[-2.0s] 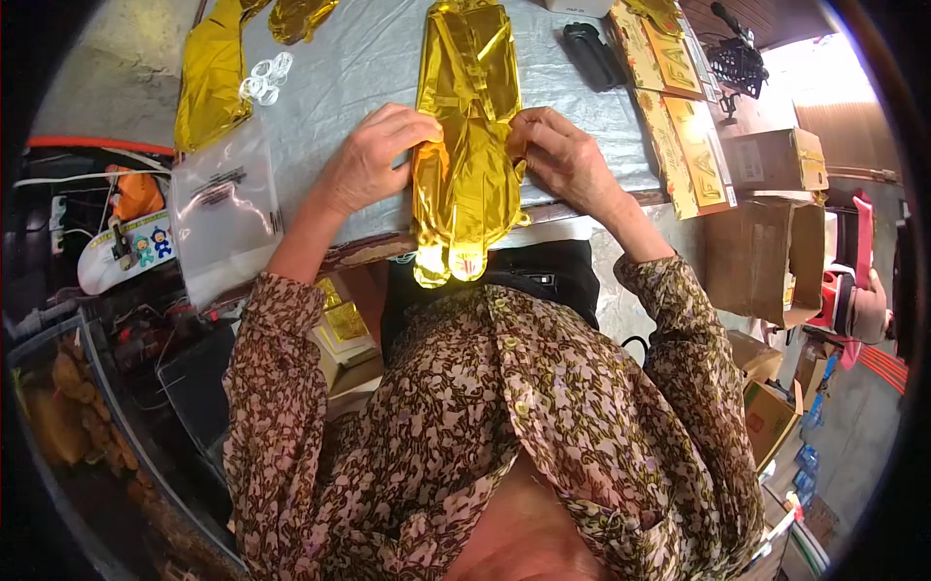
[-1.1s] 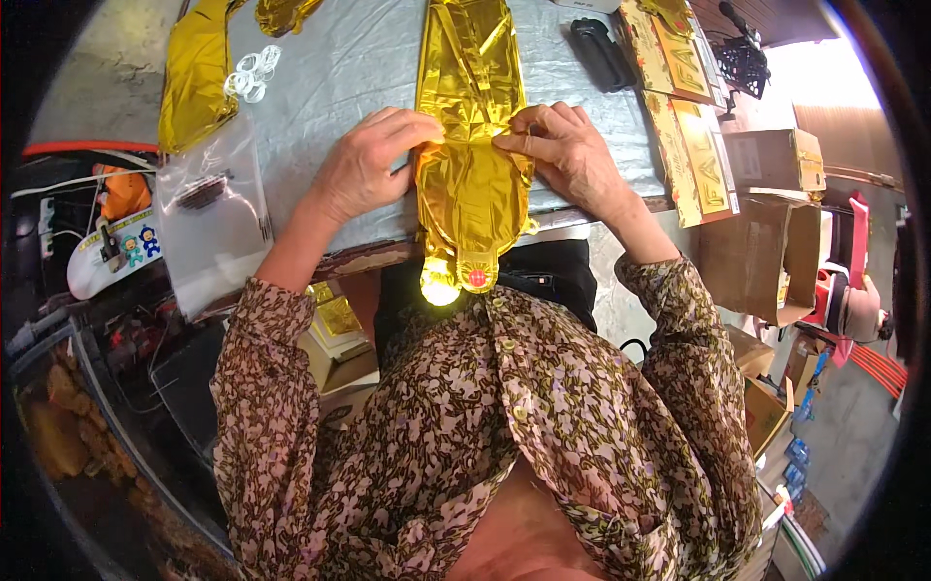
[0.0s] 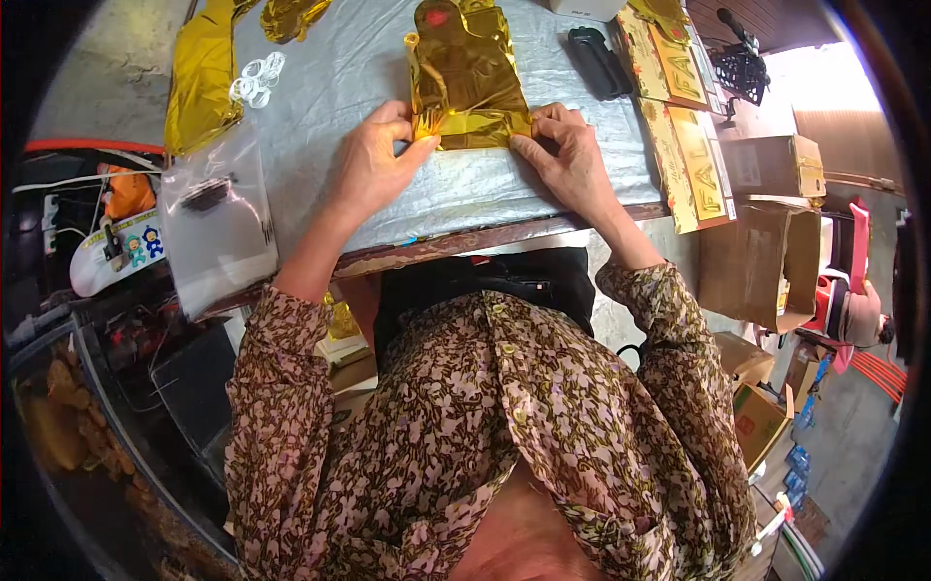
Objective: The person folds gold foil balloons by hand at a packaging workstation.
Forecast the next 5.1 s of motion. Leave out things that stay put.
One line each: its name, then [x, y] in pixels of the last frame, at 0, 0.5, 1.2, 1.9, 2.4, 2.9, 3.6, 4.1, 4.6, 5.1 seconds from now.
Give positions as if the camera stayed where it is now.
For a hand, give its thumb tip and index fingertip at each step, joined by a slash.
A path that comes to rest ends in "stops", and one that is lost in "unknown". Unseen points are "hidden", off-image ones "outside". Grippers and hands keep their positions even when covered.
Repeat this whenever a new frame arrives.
stack of gold foil balloons: [468, 84] [468, 85] [469, 76] [470, 76] [471, 75] [470, 71] [477, 107] [443, 118] [436, 128] [435, 129]
left hand: [432, 141]/[423, 140] [432, 139]/[421, 141] [439, 138]/[422, 144] [437, 123]/[410, 76] [448, 140]/[431, 76] [450, 144]/[466, 121] [399, 106]/[434, 97] [401, 87]/[402, 75] [398, 87]/[399, 74] [389, 91]/[403, 70]
right hand: [515, 144]/[531, 144] [522, 143]/[532, 141] [476, 193]/[474, 136] [476, 197]/[478, 141] [476, 198]/[479, 139] [481, 188]/[483, 141] [482, 71]/[505, 37] [470, 106]/[498, 117] [498, 69]/[488, 59] [443, 58]/[467, 80]

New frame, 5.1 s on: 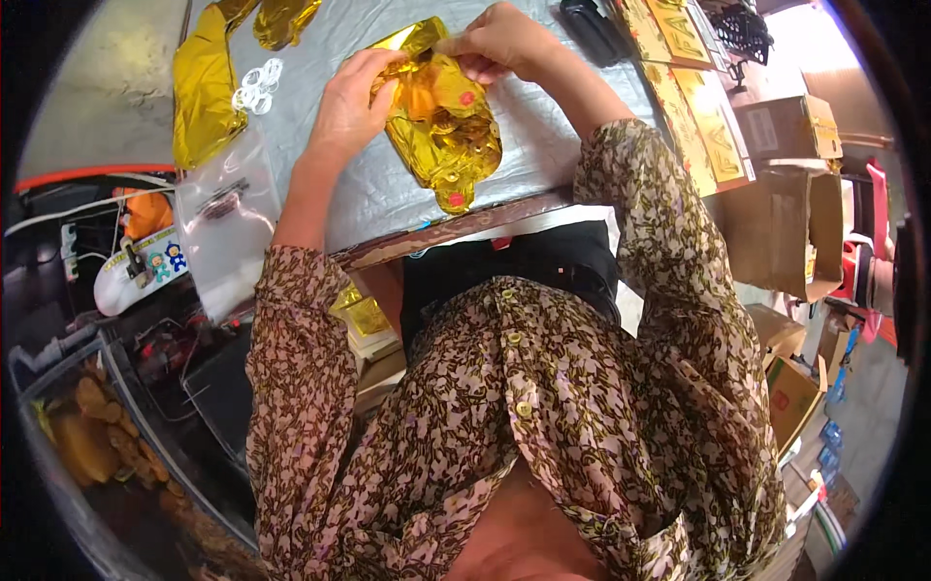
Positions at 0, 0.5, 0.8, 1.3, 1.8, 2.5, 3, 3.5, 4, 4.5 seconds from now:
left hand: [388, 82]/[400, 59] [402, 79]/[433, 51] [414, 80]/[430, 55] [414, 69]/[423, 52] [447, 68]/[432, 49] [444, 82]/[424, 45] [442, 83]/[424, 44] [451, 93]/[431, 45] stops
right hand: [439, 44]/[465, 63] [449, 96]/[470, 122] [496, 73]/[506, 89] [458, 73]/[481, 79] [444, 100]/[462, 121] [467, 79]/[473, 74] [469, 80]/[476, 86] [489, 64]/[469, 55] [494, 86]/[459, 68] [484, 103]/[456, 77]

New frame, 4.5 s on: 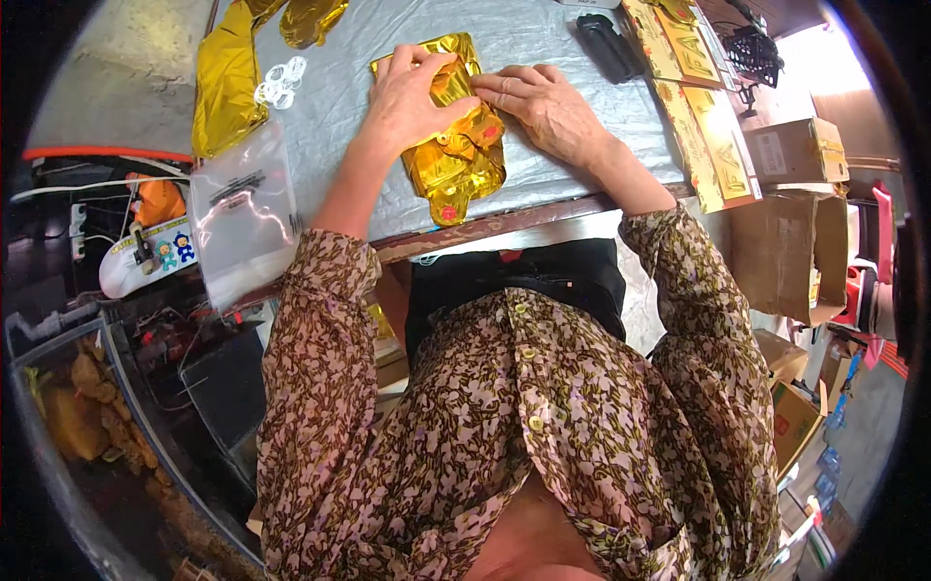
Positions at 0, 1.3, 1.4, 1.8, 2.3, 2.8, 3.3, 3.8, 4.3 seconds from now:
stack of gold foil balloons: [449, 129] [445, 131] [445, 131] [454, 135] [450, 129] [455, 114] [441, 56] [483, 64] [456, 61]
left hand: [472, 105]/[450, 58] [472, 52]/[471, 40] [475, 60]/[474, 46] [446, 71]/[453, 56] [376, 77]/[383, 56] [372, 81]/[373, 62] [395, 117]/[365, 109] [420, 86]/[408, 54] [425, 122]/[425, 101]
right hand: [503, 114]/[478, 88] [506, 121]/[477, 98] [506, 122]/[478, 100] [511, 132]/[481, 109] [514, 129]/[480, 108] [522, 110]/[491, 79] [474, 116]/[473, 58] [528, 94]/[524, 42] [520, 54]/[495, 9]

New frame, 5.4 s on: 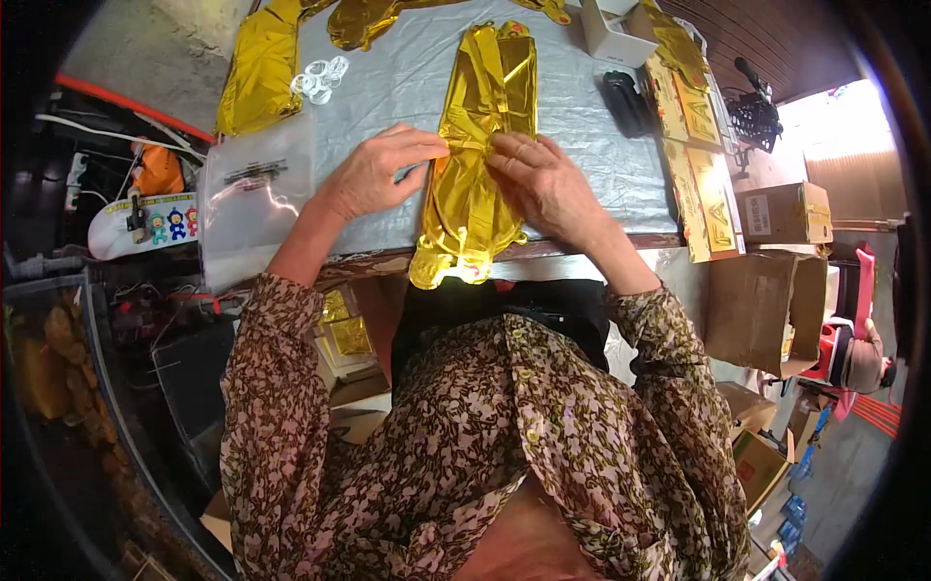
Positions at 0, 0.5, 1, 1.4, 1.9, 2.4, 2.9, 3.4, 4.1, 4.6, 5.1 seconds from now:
stack of gold foil balloons: [480, 150] [477, 152] [480, 152] [490, 151] [487, 163] [488, 142] [482, 105] [489, 103] stops
left hand: [419, 164]/[444, 153] [435, 145]/[447, 123] [437, 162]/[460, 152] [437, 174]/[459, 162] [444, 180]/[460, 165] [443, 183]/[442, 170] [452, 167]/[435, 166] [454, 159]/[434, 161] [458, 154]/[432, 162] [462, 148]/[438, 159] [460, 144]/[435, 157]
right hand: [507, 181]/[490, 152] [510, 184]/[487, 157] [517, 178]/[492, 154] [564, 179]/[555, 141] [543, 177]/[516, 163] [533, 183]/[522, 162] [527, 169]/[532, 161] [525, 165]/[547, 172] [535, 154]/[540, 157] [537, 150]/[540, 149] [495, 203]/[489, 159]

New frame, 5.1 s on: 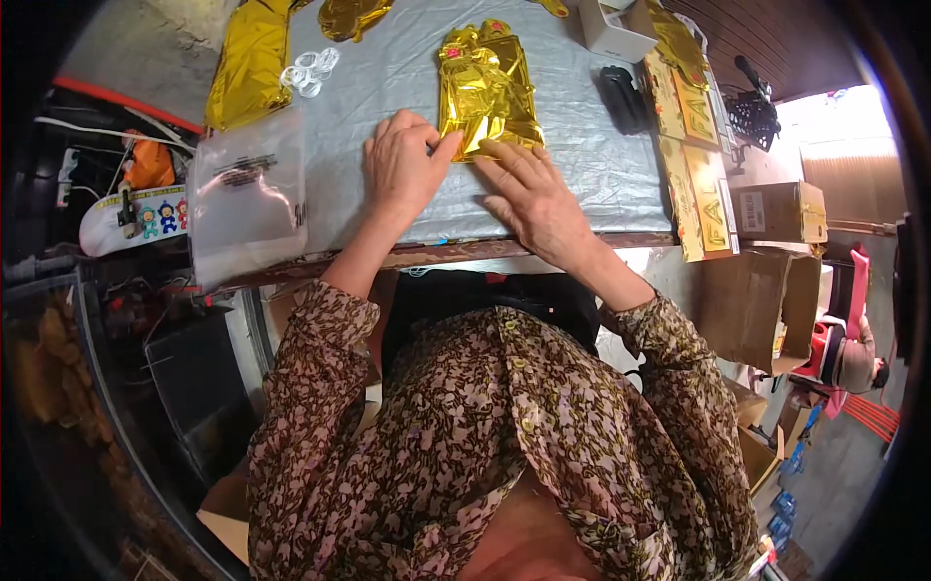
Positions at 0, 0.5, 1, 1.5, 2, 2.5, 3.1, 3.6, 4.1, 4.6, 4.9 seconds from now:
stack of gold foil balloons: [487, 96] [486, 94] [498, 94] [485, 97] [474, 134] [460, 154] stops
left hand: [456, 137]/[431, 150] [454, 109]/[426, 109] [454, 152]/[447, 147] [423, 94]/[421, 84] [435, 76]/[434, 67] [453, 86]/[465, 66] [436, 105]/[456, 87] [441, 110]/[454, 91] [376, 129]/[389, 118] [383, 107]/[410, 100] [369, 124]/[388, 109]
right hand: [490, 199]/[485, 154] [484, 204]/[474, 159] [473, 193]/[473, 147] [528, 81]/[506, 55] [496, 127]/[502, 129] [495, 141]/[506, 140] [482, 146]/[500, 170] [493, 131]/[467, 100] [497, 130]/[470, 97] stops

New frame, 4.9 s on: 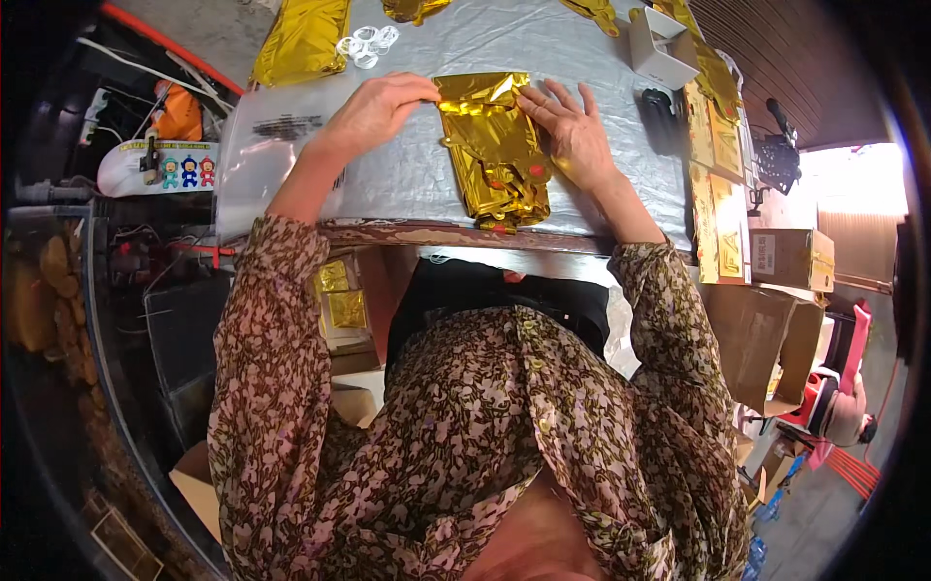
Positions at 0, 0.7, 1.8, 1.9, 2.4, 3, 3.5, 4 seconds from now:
stack of gold foil balloons: [493, 150] [490, 134] [509, 89] [510, 89] [526, 83] [522, 110] [519, 129] [550, 122]
left hand: [415, 105]/[436, 94] [492, 228]/[475, 165] [399, 101]/[401, 88] [404, 103]/[406, 88] [480, 124]/[457, 83] [502, 129]/[455, 116] [482, 149]/[474, 130] [509, 56]/[531, 55]
right hand: [539, 127]/[518, 96] [529, 85]/[495, 62] [579, 80]/[575, 83] [580, 84]/[576, 87] [579, 95]/[574, 99] [578, 131]/[578, 134] [614, 131]/[606, 93] [582, 171]/[585, 160]

